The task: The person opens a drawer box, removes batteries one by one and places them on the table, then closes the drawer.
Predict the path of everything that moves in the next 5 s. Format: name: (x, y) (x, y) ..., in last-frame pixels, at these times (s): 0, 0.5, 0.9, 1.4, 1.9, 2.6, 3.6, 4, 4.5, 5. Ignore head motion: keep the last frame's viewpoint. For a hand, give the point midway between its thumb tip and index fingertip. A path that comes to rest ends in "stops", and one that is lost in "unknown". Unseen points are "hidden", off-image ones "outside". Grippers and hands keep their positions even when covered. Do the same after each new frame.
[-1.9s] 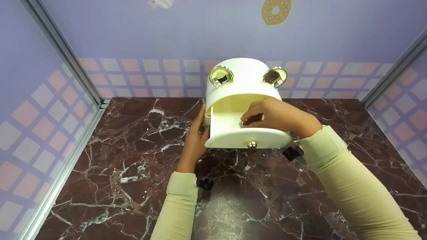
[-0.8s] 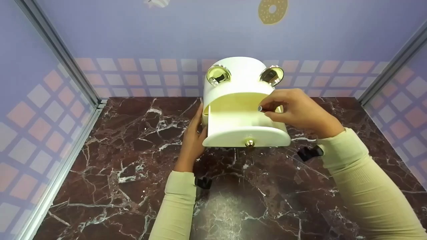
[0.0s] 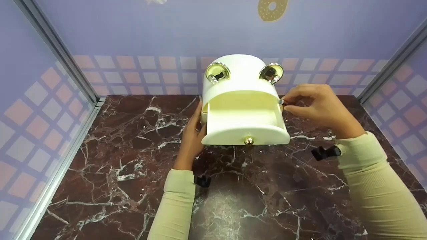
red and black battery: (284, 102) (291, 106) (291, 110) (289, 122) (290, 132) hidden (287, 146) (286, 148) stops
right hand: (282, 103) (288, 105) (288, 110) (287, 121) (285, 133) (287, 143) (284, 148) (284, 148) (285, 145) (285, 134)

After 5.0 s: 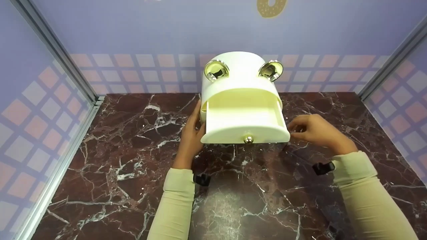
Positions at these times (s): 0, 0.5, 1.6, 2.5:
right hand: (285, 131) (287, 120) (287, 103) (267, 115)

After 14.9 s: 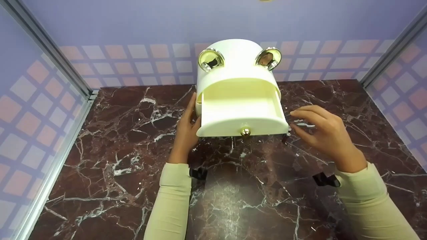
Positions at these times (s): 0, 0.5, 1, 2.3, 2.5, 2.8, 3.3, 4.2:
cream arched drawer with gold knob: (242, 115) (242, 115) (242, 115) (241, 115) (241, 113) (240, 109) (239, 99) (238, 92)
right hand: (289, 118) (286, 123) (277, 130) (240, 134) (240, 130) (238, 122) (238, 108) (237, 96)

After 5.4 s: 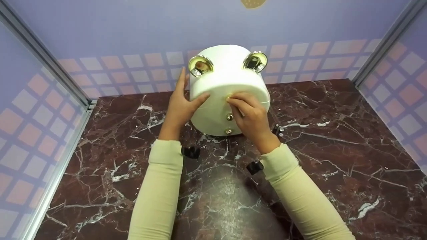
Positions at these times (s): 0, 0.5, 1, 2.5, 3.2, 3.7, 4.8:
left hand: (194, 78) (197, 69) (202, 70) stops
right hand: (226, 99) (226, 99) (226, 99) (228, 114) (228, 112) (226, 112) (229, 123)

